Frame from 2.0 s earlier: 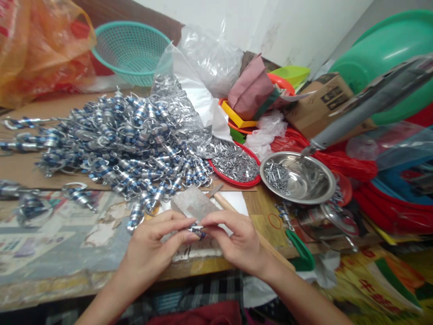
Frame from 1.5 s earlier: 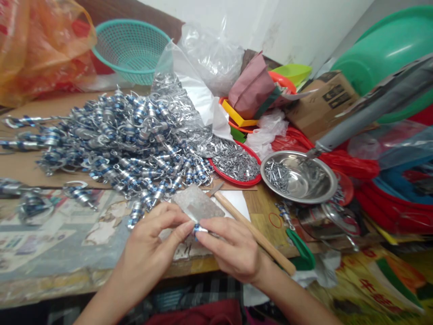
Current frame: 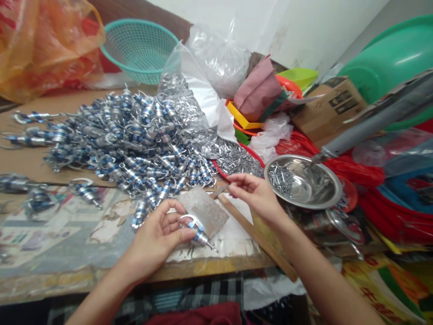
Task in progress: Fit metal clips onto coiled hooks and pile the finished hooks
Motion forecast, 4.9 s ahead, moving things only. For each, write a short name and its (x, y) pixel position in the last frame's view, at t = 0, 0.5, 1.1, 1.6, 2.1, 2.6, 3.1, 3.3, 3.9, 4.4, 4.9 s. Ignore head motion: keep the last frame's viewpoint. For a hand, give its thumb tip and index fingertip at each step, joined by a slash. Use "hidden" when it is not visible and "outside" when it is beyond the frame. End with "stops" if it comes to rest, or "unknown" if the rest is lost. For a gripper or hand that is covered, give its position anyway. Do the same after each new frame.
wooden-handled hammer: (250, 230) (250, 230) (250, 230) (250, 230) (238, 217) (241, 239) (241, 213) (252, 229) stops
blue and silver coiled hook: (199, 234) (198, 233) (198, 234) (192, 228) (197, 234) (199, 234) (202, 236) (203, 232) (204, 227) (200, 225) (203, 229)
left hand: (196, 229)/(183, 213) (196, 230)/(182, 215) (195, 231)/(182, 215) (195, 230)/(182, 214) (196, 231)/(182, 213) (198, 231)/(181, 212) (198, 227)/(195, 224) (198, 226)/(196, 228) (200, 227)/(199, 214) (199, 227)/(203, 226) (200, 225)/(201, 227)
right hand: (229, 187)/(226, 181) (210, 223)/(199, 226) (213, 221)/(205, 229) (197, 220)/(189, 218) (234, 220)/(233, 209) (248, 250)/(228, 224) (237, 206)/(230, 198) (239, 178)/(236, 174) (233, 182)/(230, 182) (205, 229)/(201, 225) (217, 238)/(202, 233)

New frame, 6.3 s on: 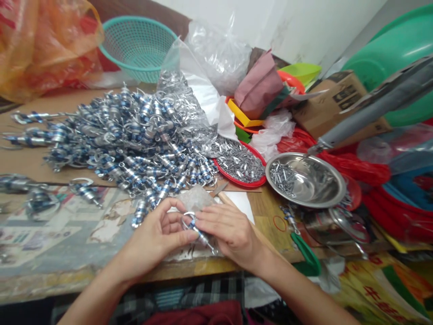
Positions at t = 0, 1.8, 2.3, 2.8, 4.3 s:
wooden-handled hammer: (254, 229) (244, 216) (254, 226) stops
blue and silver coiled hook: (198, 231) (8, 217) stops
blue and silver coiled hook: (87, 191) (87, 191) (86, 197) (148, 217) (203, 228)
right hand: (209, 227)/(192, 226) (244, 217)/(238, 206) (240, 173)/(239, 170) (244, 167)/(243, 162) (218, 241)/(203, 237)

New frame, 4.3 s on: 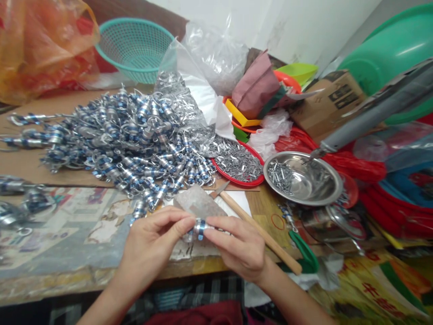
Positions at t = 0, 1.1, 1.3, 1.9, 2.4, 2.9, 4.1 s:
left hand: (193, 220)/(197, 224) (197, 229)/(187, 202) (197, 231)/(190, 200) (196, 235)/(193, 196) stops
right hand: (216, 240)/(201, 235) (235, 181)/(227, 178) (241, 175)/(233, 171) (240, 171)/(234, 170) (222, 180)/(219, 175) (201, 219)/(195, 222) (209, 232)/(194, 229)

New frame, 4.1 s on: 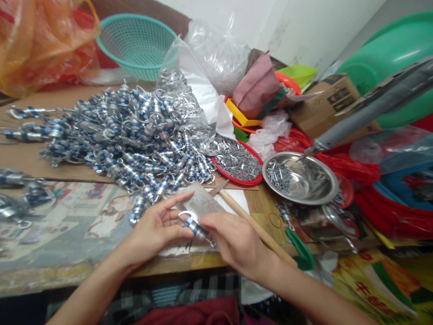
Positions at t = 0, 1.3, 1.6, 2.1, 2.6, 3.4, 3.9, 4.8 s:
wooden-handled hammer: (252, 222) (252, 222) (252, 222) (252, 222) (252, 222) (252, 222) (252, 222) (238, 231)
right hand: (208, 227)/(194, 224) (200, 219)/(193, 214) (198, 217)/(189, 213) (198, 219)/(186, 219) (204, 208)/(193, 208) (204, 219)/(196, 225) (211, 237)/(191, 230) (255, 250)/(233, 225)

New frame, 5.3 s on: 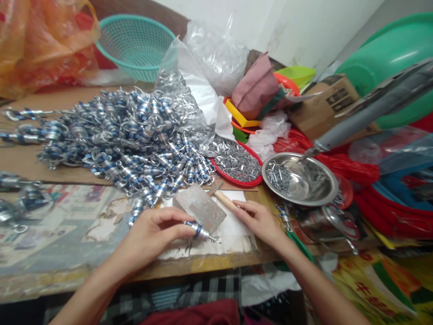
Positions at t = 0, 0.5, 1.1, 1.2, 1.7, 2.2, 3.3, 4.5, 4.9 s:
wooden-handled hammer: (237, 209) (255, 229) (255, 229) (255, 229) (255, 229) (255, 229) (255, 229) (255, 229) (248, 212)
blue and silver coiled hook: (199, 230) (201, 226) (193, 220) (193, 222) (198, 223) (194, 230) stops
left hand: (195, 229)/(197, 225) (192, 223)/(198, 223) (193, 226)/(197, 214) (191, 225)/(198, 221) (193, 218)/(196, 225) (192, 219)/(197, 222) (193, 220)/(180, 193) (192, 223)/(188, 197) (194, 222)/(185, 195)
right hand: (238, 204)/(233, 197) (241, 171)/(234, 167) (198, 221)/(192, 222) (199, 225)/(196, 220) (212, 239)/(200, 232) (211, 238)/(197, 236) (241, 174)/(235, 164) (222, 225)/(205, 211) (245, 219)/(239, 207)

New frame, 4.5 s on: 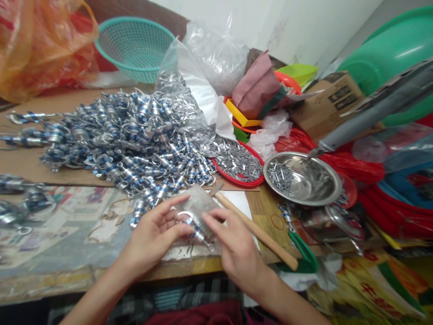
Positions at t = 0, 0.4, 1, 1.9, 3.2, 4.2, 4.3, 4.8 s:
wooden-handled hammer: (250, 225) (250, 214) (242, 237) (255, 222) stops
left hand: (194, 225)/(190, 198) (195, 223)/(186, 196) (195, 222)/(184, 193) (194, 225)/(199, 216) (201, 236)/(198, 219) (197, 229)/(182, 201) stops
right hand: (224, 226)/(206, 212) (247, 220)/(241, 208) (245, 242)/(227, 218) (241, 172)/(237, 166) (206, 242)/(193, 233) (224, 190)/(219, 189) (212, 216)/(198, 218) (204, 222)/(199, 230)

